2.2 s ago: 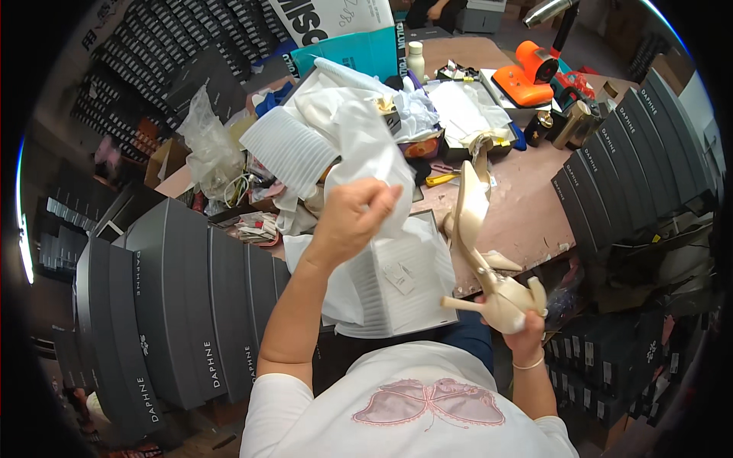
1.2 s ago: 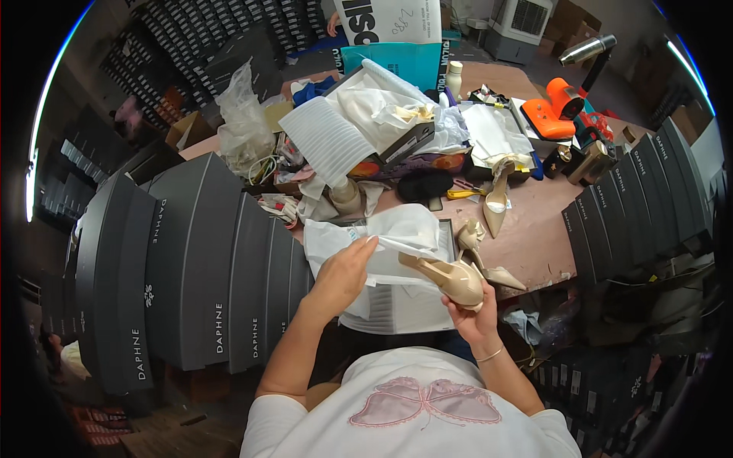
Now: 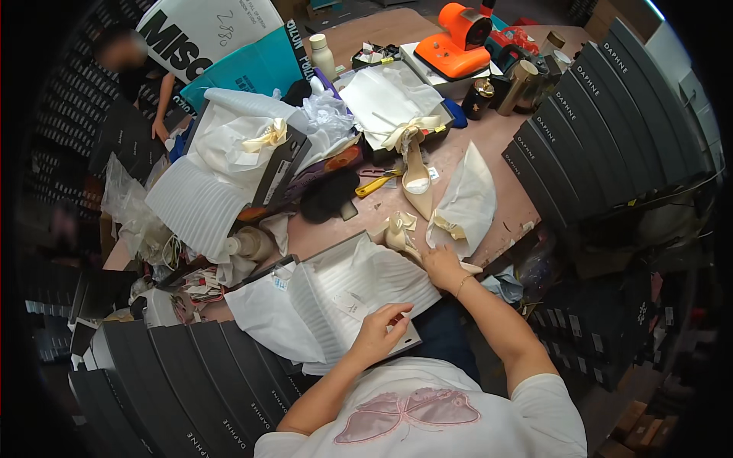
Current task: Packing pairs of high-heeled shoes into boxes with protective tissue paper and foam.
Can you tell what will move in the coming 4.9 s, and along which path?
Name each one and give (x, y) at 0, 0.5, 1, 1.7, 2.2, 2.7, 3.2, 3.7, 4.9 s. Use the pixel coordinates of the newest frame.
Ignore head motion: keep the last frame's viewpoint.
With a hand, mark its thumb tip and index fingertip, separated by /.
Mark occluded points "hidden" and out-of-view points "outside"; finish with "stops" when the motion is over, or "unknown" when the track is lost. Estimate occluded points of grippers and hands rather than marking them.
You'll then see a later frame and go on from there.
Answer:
cream high-heeled shoe: (415, 250) (354, 349) (299, 413) (344, 400) (358, 327) (346, 411) (305, 365) (322, 363) (299, 366)
white dust bag: (266, 315) (266, 315) (266, 315) (266, 315) (284, 320) (230, 294) (271, 326) (250, 336) (323, 329)
left hand: (405, 321)/(409, 307) (376, 325)/(356, 293) (333, 364)/(329, 341) (380, 351)/(369, 335) (252, 287)/(237, 277) (259, 311)/(254, 303) (310, 360)/(292, 352) (290, 341)/(287, 329) (322, 391)/(316, 360)
right hand: (428, 266)/(428, 258) (408, 313)/(401, 304) (363, 384)/(349, 382) (378, 371)/(385, 326) (394, 352)/(389, 332) (481, 358)/(417, 341) (379, 304)/(347, 309) (403, 302)/(365, 310) (341, 348)/(326, 330)

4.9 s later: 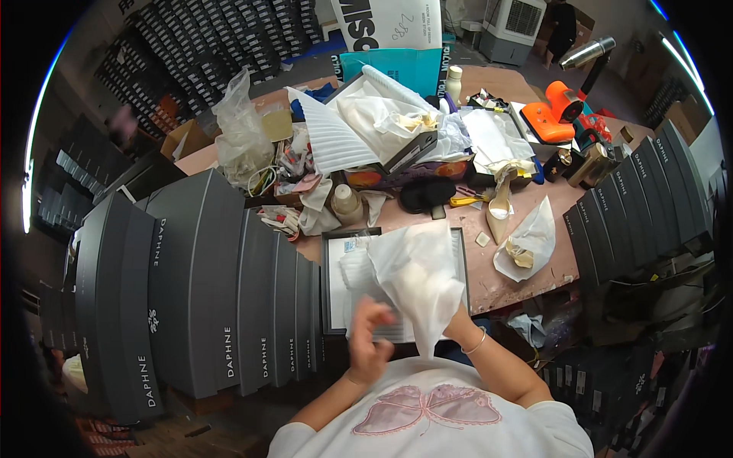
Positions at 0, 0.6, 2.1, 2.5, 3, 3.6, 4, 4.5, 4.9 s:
cream high-heeled shoe: (522, 250) (522, 250) (522, 250) (526, 243) (553, 221) (423, 290) (432, 271) hidden hidden
white dust bag: (529, 240) (529, 240) (529, 240) (538, 233) (558, 213) (430, 294) (430, 274) (415, 276) hidden
cream high-heeled shoe: (421, 281) (447, 282) hidden hidden hidden hidden hidden hidden hidden
white dust bag: (419, 278) (452, 265) (446, 310) (441, 314) (441, 314) hidden hidden hidden hidden
ribbed white foam sheet: (364, 281) (364, 281) (463, 249) (470, 265) (486, 251) (486, 251) (486, 251) (432, 272) (407, 263)
grey DAPHNE shoebox lid: (349, 281) (349, 281) (349, 281) (349, 281) (349, 281) (349, 281) (349, 281) (353, 276) (459, 264)
left hand: (394, 335)/(397, 307) (447, 323)/(436, 296) (429, 310)/(421, 289) (440, 301)/(437, 276) (452, 222)/(465, 231) (381, 294)/(385, 258) (434, 291)/(431, 275) (387, 316)/(380, 315) (410, 320)/(414, 310)
right hand: (412, 311)/(408, 289) (479, 301)/(479, 274) (489, 276)/(494, 255) (517, 246)/(518, 242) (584, 216)/(583, 213) (474, 317)/(463, 299) (456, 325)/(452, 312) (419, 306)/(422, 269) (489, 270)/(482, 263)

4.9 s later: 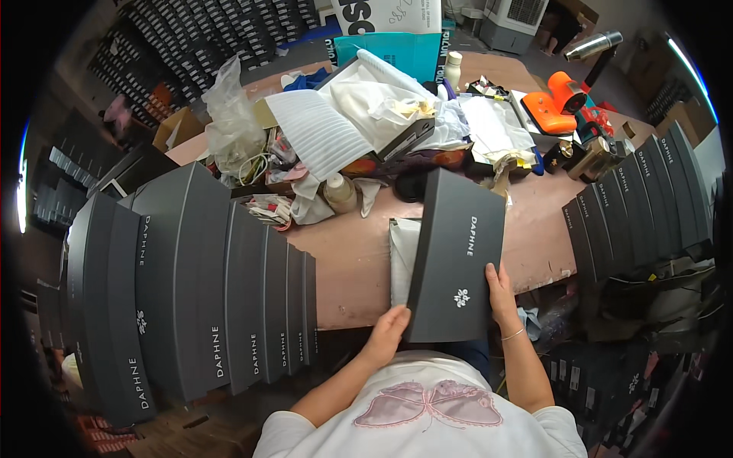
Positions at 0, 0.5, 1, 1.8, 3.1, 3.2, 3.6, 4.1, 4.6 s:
grey shoebox base: (403, 269) (425, 283) (460, 289) (460, 289) (429, 287) (470, 270) (695, 191) (687, 183) (687, 183)
grey DAPHNE shoebox lid: (456, 258) (420, 273) (422, 271) (416, 254) (420, 278) (460, 262) hidden (701, 181) (701, 181)
small packet with blue-white label: hidden (496, 247) (496, 247) (480, 291) hidden hidden hidden hidden hidden
left hand: (404, 314)/(408, 303) (389, 290)/(387, 283) (381, 278)/(373, 272) (378, 247)/(381, 255) (384, 311)/(385, 306) (409, 302)/(410, 294) (598, 279)/(608, 244) (487, 317)/(478, 301) (410, 361)/(396, 349)
right hand: (487, 265)/(479, 257) (442, 265)/(449, 267) (456, 242)/(453, 234) (482, 291)/(483, 289) (442, 315)/(448, 292) (475, 312)/(486, 279) unknown

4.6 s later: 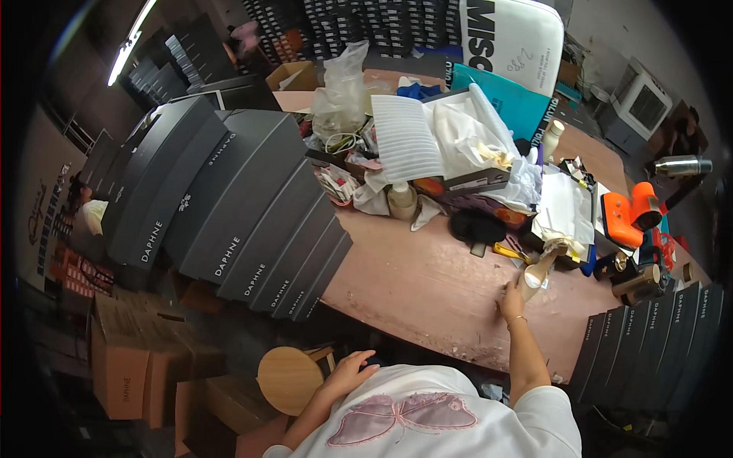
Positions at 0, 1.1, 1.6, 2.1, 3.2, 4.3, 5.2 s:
small square beige sachet: (508, 289) (337, 194) (357, 188) hidden hidden hidden hidden
grey DAPHNE shoebox lid: (155, 172) (155, 172) (157, 178) (147, 169) (448, 298) (353, 289) (353, 289)
grey shoebox base: (181, 185) (181, 185) (187, 186) (180, 180) (446, 315) (443, 300) (443, 300)
ribbed white foam sheet: hidden hidden hidden hidden hidden (390, 285) (414, 275)
white dust bag: hidden hidden hidden hidden hidden (428, 320) (373, 330)
cream high-heeled shoe: hidden hidden hidden hidden hidden (426, 321) (408, 323)
left hand: (377, 368)/(372, 352) (176, 323)/(157, 310) (106, 270)/(120, 252) (99, 228)/(115, 219) (408, 307)/(409, 306) (402, 348)/(387, 301) (368, 291)/(381, 289)
right hand: (499, 297)/(507, 287) (339, 199)/(343, 197) (352, 192)/(357, 190) (379, 234)/(379, 227) (486, 316)/(474, 319) (425, 333)/(425, 324) (430, 338)/(433, 305)

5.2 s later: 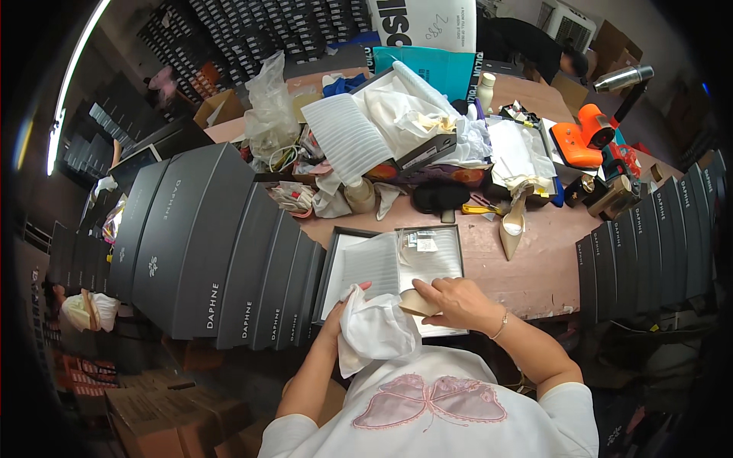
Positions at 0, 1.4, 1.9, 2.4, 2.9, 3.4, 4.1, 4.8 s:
white dust bag: (376, 329) (346, 253) stops
cream high-heeled shoe: (407, 309) (404, 324) (401, 322) (402, 321) (400, 325) (406, 323) (405, 320) (400, 310)
white toe insert: hidden hidden hidden (396, 301) (389, 310) (399, 303) (400, 309) (416, 268)
left hand: (357, 293)/(369, 286) (378, 305)/(409, 300) (369, 305)/(396, 299) (372, 304)/(393, 297) (373, 307)/(399, 302) (380, 305)/(404, 302) (375, 300)/(403, 299) (367, 275)/(387, 276)
right hand: (433, 316)/(424, 284) (397, 302)/(401, 297) (395, 303)/(396, 297) (408, 307)/(412, 302) (390, 319)/(393, 305) (408, 313)/(410, 310) (414, 328)/(416, 322) (368, 306)/(375, 300)

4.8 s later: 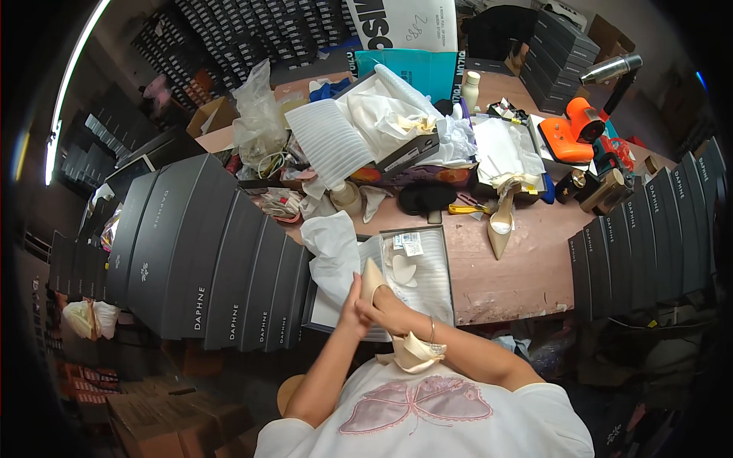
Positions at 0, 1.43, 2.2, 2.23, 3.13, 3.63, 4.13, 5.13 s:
cream high-heeled shoe: (387, 311) (376, 302) (380, 324) (380, 323) (374, 330) (384, 339) (375, 332) (351, 276)
white toe insert: (403, 270) (403, 270) (406, 264) (413, 271) (364, 315) (363, 314) (363, 314) (344, 261)
left hand: (354, 277)/(374, 277) (351, 313)/(364, 301) (347, 309)/(376, 307) (347, 308)/(376, 307) (370, 322)/(375, 318) (358, 316)/(384, 317) (351, 317)/(375, 317) (362, 289)/(360, 277)
right hand: (354, 307)/(362, 301) (342, 310)/(353, 274) (414, 281)/(411, 272) (413, 282)/(412, 275) (404, 278)/(410, 269) (367, 304)/(359, 286) (399, 314)/(401, 304) (410, 272)/(401, 247)

